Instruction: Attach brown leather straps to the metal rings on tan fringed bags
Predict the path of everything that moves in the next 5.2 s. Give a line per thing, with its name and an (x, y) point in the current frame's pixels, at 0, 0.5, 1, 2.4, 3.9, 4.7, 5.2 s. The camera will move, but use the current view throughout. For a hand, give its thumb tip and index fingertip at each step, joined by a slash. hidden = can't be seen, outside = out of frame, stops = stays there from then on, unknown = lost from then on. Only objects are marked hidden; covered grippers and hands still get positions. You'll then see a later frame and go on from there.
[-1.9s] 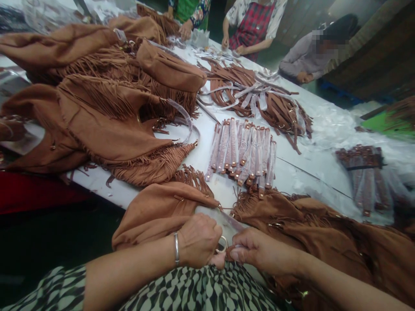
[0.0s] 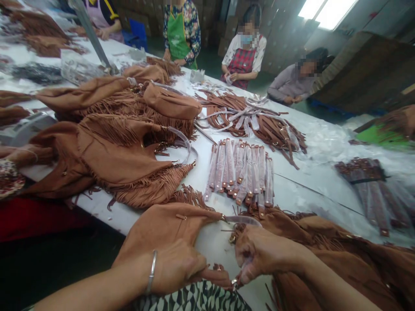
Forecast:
tan fringed bag: (165, 233) (142, 149) (127, 94) stops
plastic-wrapped brown leather strap: (252, 223) (208, 143) (179, 90) stops
tan fringed bag: (331, 255) (331, 255) (347, 270) (251, 239) (175, 207) stops
plastic-wrapped brown leather strap: hidden hidden hidden hidden (236, 164) (223, 225) (220, 197)
right hand: (241, 279)/(245, 266) (275, 232)/(274, 241) (258, 235)/(251, 231) (259, 270)/(250, 237) (241, 176)/(236, 173) (245, 214)/(238, 206) (215, 176)/(213, 185)

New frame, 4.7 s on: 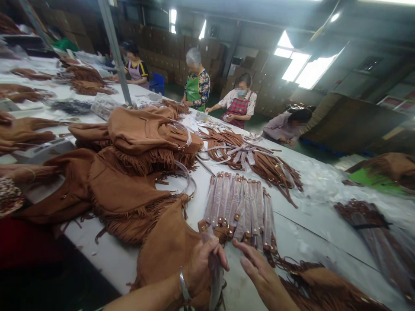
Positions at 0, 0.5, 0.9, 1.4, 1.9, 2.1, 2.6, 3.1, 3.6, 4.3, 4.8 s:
tan fringed bag: (167, 251) (167, 251) (165, 252) (165, 263) (177, 288) (182, 289) (193, 294) (189, 297) (180, 289) (174, 287) (179, 288)
plastic-wrapped brown leather strap: (215, 272) (214, 238) (213, 229) (211, 234) (214, 261) (224, 276) outside (261, 306) (245, 300) outside outside
right hand: (238, 260)/(232, 249) (210, 214)/(208, 223) (211, 218)/(208, 231) (207, 206)/(203, 215) (200, 222)/(204, 227) (209, 232)/(213, 238) (239, 261)/(242, 270) (241, 250)/(241, 261) (223, 245)/(229, 258) (224, 252)/(230, 265) (235, 269)/(241, 285)

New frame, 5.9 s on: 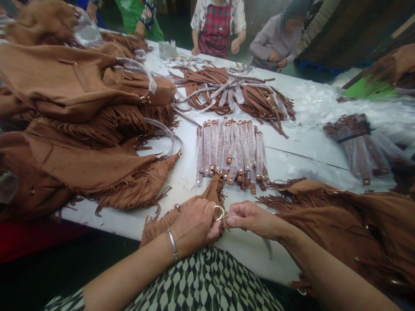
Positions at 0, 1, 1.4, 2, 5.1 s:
tan fringed bag: (178, 220) (179, 218) (181, 218) (192, 224) hidden
plastic-wrapped brown leather strap: (266, 243) (265, 252) (257, 244) (218, 180) (255, 208)
left hand: (215, 219)/(214, 216) (222, 223)/(215, 222) (220, 241)/(217, 233) (200, 193)/(198, 195) unknown
right hand: (226, 221)/(236, 224) (227, 217)/(235, 224) (223, 227)/(230, 229) (225, 198)/(222, 180) (260, 250)/(260, 240)

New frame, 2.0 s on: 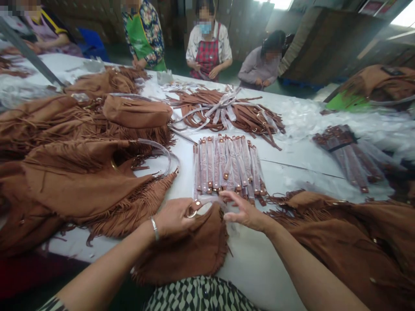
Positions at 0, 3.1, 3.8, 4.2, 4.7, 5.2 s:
tan fringed bag: (188, 251) hidden (200, 229) (214, 243) (204, 269) (214, 262)
plastic-wrapped brown leather strap: (213, 200) (253, 227) (269, 213) (271, 222) (265, 230) (274, 231)
right hand: (221, 218)/(217, 198) (262, 275)/(261, 264) (276, 228)/(272, 229) (280, 227)/(275, 236) (255, 259)/(257, 260) (272, 274)/(269, 276)

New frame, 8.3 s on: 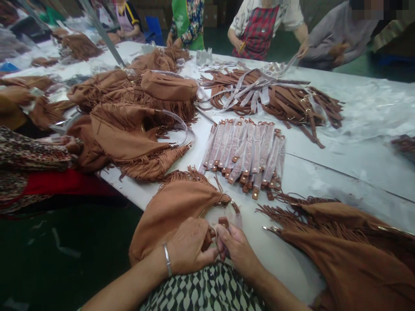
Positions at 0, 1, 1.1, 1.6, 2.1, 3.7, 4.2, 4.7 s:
tan fringed bag: (167, 212) (166, 218) (166, 217) (165, 218) (165, 215) (171, 209) (144, 132) (129, 86)
plastic-wrapped brown leather strap: (237, 218) (250, 216) (250, 216) (246, 219) (241, 218) (241, 205) (194, 115) (173, 75)
tan fringed bag: (347, 255) (347, 255) (347, 255) (347, 255) (347, 255) (347, 255) (347, 255) outside
left hand: (215, 247)/(207, 241) (226, 254)/(213, 250) (226, 255)/(213, 250) (225, 258)/(213, 250) (222, 270)/(215, 259) (188, 238)/(180, 230) unknown
right hand: (219, 226)/(217, 235) (232, 262)/(242, 266) (233, 262)/(242, 265) (229, 261)/(239, 268) (223, 256)/(232, 260) (263, 241)/(261, 249) unknown

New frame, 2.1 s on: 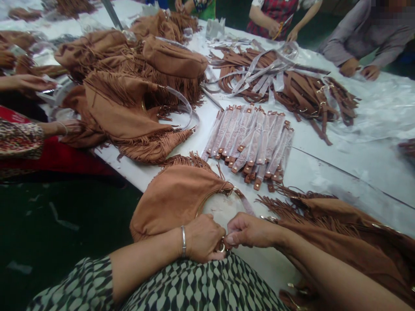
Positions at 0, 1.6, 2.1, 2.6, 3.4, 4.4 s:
tan fringed bag: (169, 199) (177, 193) (148, 107) (129, 51) stops
plastic-wrapped brown leather strap: (248, 207) (251, 195) (204, 94) (181, 44) stops
tan fringed bag: (350, 238) (350, 238) (350, 238) outside (367, 247) (300, 217)
plastic-wrapped brown leather strap: hidden hidden hidden hidden (248, 139) (205, 177)
left hand: (224, 253)/(217, 243) (194, 223)/(186, 215) unknown
right hand: (227, 241)/(236, 246) (263, 230)/(260, 236) unknown

